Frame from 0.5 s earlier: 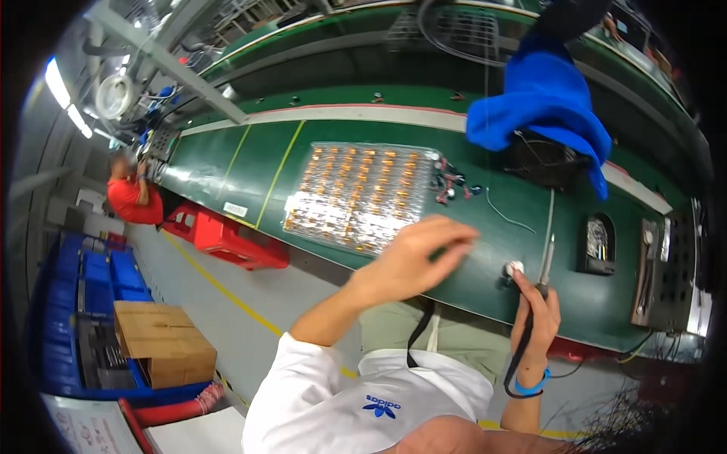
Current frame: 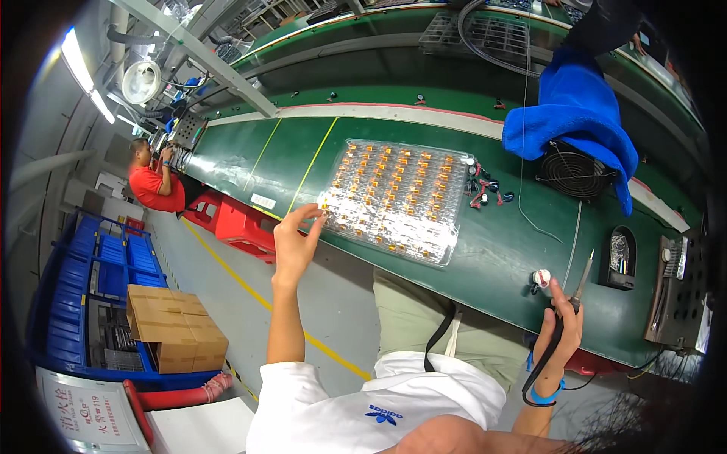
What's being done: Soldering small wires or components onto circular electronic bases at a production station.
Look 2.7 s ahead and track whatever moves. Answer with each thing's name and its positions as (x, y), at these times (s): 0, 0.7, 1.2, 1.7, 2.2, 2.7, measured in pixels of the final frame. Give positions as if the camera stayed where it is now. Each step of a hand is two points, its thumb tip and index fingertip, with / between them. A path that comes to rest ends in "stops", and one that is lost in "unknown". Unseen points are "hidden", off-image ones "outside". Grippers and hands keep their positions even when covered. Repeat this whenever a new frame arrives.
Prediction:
soldering iron with black handle: (573, 304) (573, 306) (571, 306) (576, 313) (578, 344) (580, 311)
small orange and silver component: hidden hidden hidden (402, 222) (524, 253) (539, 275)
left hand: (319, 217)/(314, 203) (322, 207)/(328, 189) (321, 205)/(328, 184) (390, 214)/(394, 200) (517, 259)/(523, 241) (532, 280)/(545, 252)
right hand: (551, 308)/(558, 294) (551, 309)/(558, 298) (549, 310)/(558, 298) (551, 313)/(562, 304) (547, 360)/(577, 333) (547, 314)/(583, 292)

